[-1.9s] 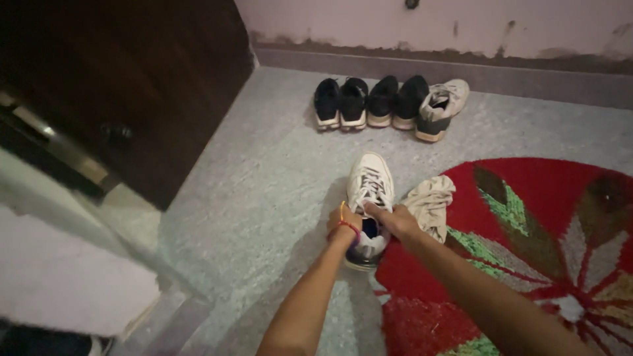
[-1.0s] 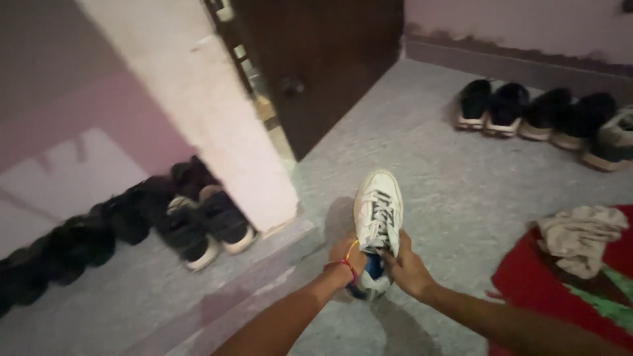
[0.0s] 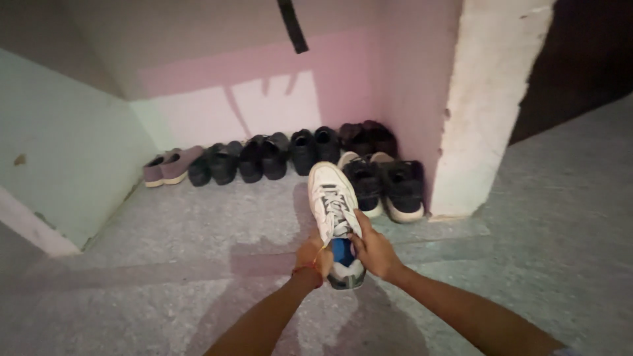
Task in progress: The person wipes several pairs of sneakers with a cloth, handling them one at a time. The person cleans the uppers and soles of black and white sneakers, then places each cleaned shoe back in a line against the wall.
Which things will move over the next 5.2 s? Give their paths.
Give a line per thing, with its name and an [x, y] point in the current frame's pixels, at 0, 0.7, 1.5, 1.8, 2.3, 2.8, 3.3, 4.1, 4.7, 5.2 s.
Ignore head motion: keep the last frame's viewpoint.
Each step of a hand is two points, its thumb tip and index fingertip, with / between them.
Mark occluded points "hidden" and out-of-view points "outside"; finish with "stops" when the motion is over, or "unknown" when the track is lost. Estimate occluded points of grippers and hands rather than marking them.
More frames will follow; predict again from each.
white and grey sneaker: [336, 222] [336, 218] [330, 206] [328, 205] [320, 198] [320, 198] [320, 198] [320, 198] hidden hidden
left hand: [326, 244]/[326, 237] [327, 220]/[321, 219] [322, 202]/[312, 185] [317, 200]/[307, 179] [347, 191]/[341, 167] [420, 232]/[435, 215] [515, 239]/[537, 217] outside outside outside
right hand: [352, 236]/[358, 209] [344, 253]/[350, 219] [338, 238]/[346, 204] [332, 237]/[341, 205] [350, 227]/[360, 200] [429, 222]/[418, 193] [525, 219]/[521, 201] outside outside outside

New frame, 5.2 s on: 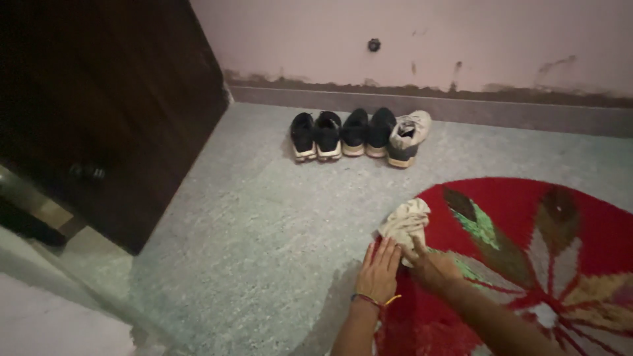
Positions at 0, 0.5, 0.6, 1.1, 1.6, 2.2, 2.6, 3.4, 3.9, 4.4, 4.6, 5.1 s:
white and grey sneaker: [408, 137] [408, 137] [408, 137] [408, 137] [408, 137] [402, 148] [365, 192] [320, 280] [328, 283] [324, 287] [324, 292] [329, 293]
beige cloth: [405, 224] [402, 216] [410, 207] [413, 201] [413, 218] [413, 218] [413, 218] [399, 220] [406, 219] [344, 241] [325, 249] [326, 247]
left hand: [390, 267]/[396, 246] [390, 260]/[379, 228] [397, 258]/[383, 225] [395, 220]/[380, 202] [401, 212]/[381, 201] [394, 213]/[376, 205] [351, 244]/[332, 232] [301, 253]/[265, 251] [331, 282]/[291, 267] [329, 289]/[294, 255] [329, 305]/[299, 256] [320, 299]/[299, 256]
right hand: [415, 271]/[402, 246] [413, 249]/[407, 227] [415, 237]/[413, 213] [402, 215]/[409, 214] [403, 172]/[398, 140] [391, 171]/[389, 158] [359, 228]/[353, 212] [409, 244]/[411, 243] [398, 244]/[420, 210] [358, 248]/[366, 234] [322, 270]/[317, 247] [316, 262]/[318, 244]

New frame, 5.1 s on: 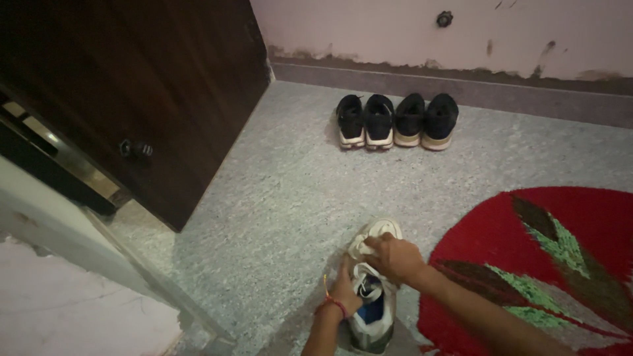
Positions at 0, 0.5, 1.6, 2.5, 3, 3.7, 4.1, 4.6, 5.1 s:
white and grey sneaker: [373, 292] [376, 286] [385, 234] [370, 193] [429, 235] [383, 237] [388, 254] [407, 260] [409, 279]
beige cloth: [373, 242] [398, 232] [394, 274] [407, 253] [441, 167] [410, 231] [411, 237] [448, 219] [471, 245]
left hand: [364, 297]/[344, 249] [359, 292]/[342, 262] [359, 259]/[352, 260] [357, 225]/[356, 233] [395, 237]/[396, 240] [380, 236]/[395, 257] [386, 264]/[404, 273] [390, 243]/[393, 266] [386, 321]/[370, 267]
right hand: [364, 259]/[367, 239] [389, 236]/[397, 218] [402, 298]/[402, 262] [409, 303]/[408, 256] [449, 178]/[468, 163] [402, 299]/[416, 211] [413, 309]/[419, 209] [433, 268]/[449, 219] [457, 259]/[460, 252]

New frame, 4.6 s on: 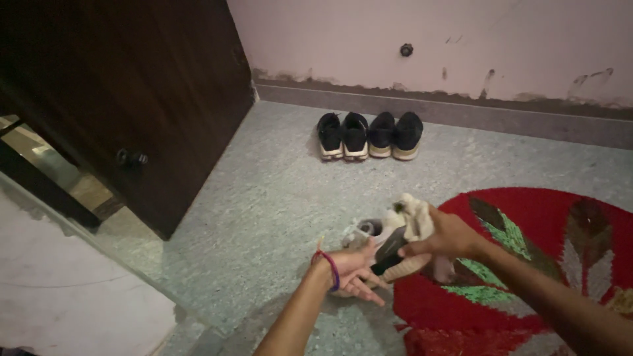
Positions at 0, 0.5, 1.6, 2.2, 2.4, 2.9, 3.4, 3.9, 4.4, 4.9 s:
white and grey sneaker: [384, 252] [387, 272] [391, 267] [394, 269] [394, 271] [375, 291] [371, 301] [382, 311] [393, 299] [379, 308]
beige cloth: [417, 218] [438, 242] [353, 280] [348, 278] [346, 274] [389, 252] [390, 272] [349, 303] [336, 302] [438, 279]
left hand: [369, 239]/[373, 261] [369, 310]/[353, 265] [352, 317]/[350, 286] [353, 316]/[346, 288] [353, 317]/[346, 290] [355, 332]/[347, 297] [336, 321]/[335, 289] [326, 317]/[328, 287] [323, 308]/[325, 289] [322, 311]/[326, 291]
right hand: [404, 253]/[416, 215] [426, 250]/[430, 247] [357, 304]/[360, 281] [354, 305]/[349, 283] [359, 300]/[345, 278] [387, 266]/[392, 243] [391, 287]/[393, 262] [367, 313]/[355, 298] [330, 309]/[321, 293] [426, 269]/[413, 260]

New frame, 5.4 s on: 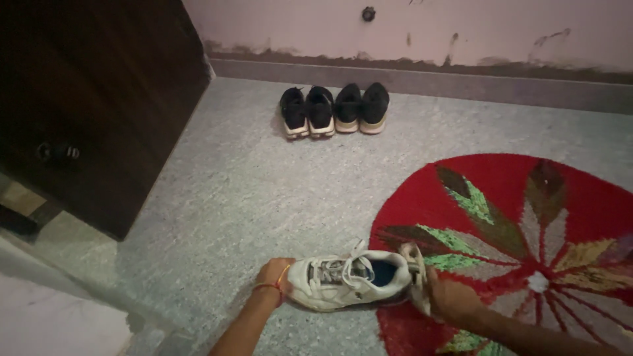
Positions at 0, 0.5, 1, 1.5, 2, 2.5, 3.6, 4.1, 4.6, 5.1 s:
white and grey sneaker: [348, 281] [341, 275] [331, 231] [335, 256] [331, 265] [289, 249] outside outside outside outside
beige cloth: [417, 277] [435, 255] stops
left hand: [293, 277]/[295, 271] [312, 254]/[307, 244] [329, 211]/[325, 204] [323, 243]/[305, 229] [326, 250]/[311, 241] [285, 263]/[282, 263] outside outside outside outside
right hand: [424, 286]/[432, 268] [391, 297]/[379, 273] [355, 269]/[354, 252] [350, 249]/[362, 235] [352, 256]/[361, 252] [323, 266]/[330, 278] outside outside outside outside

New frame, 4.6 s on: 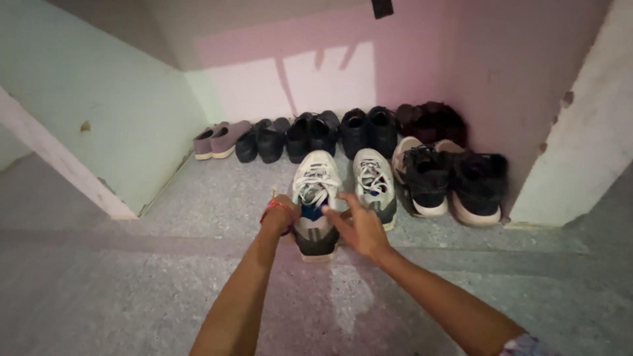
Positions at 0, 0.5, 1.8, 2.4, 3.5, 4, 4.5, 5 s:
white and grey sneaker: [316, 203] [335, 191] [346, 181] [346, 181] hidden hidden hidden hidden
left hand: [297, 209]/[289, 211] [323, 190]/[314, 197] [579, 224]/[587, 200] outside outside outside outside outside
right hand: [325, 214]/[343, 197] [334, 215]/[349, 192] [584, 224]/[615, 190] outside outside outside outside outside

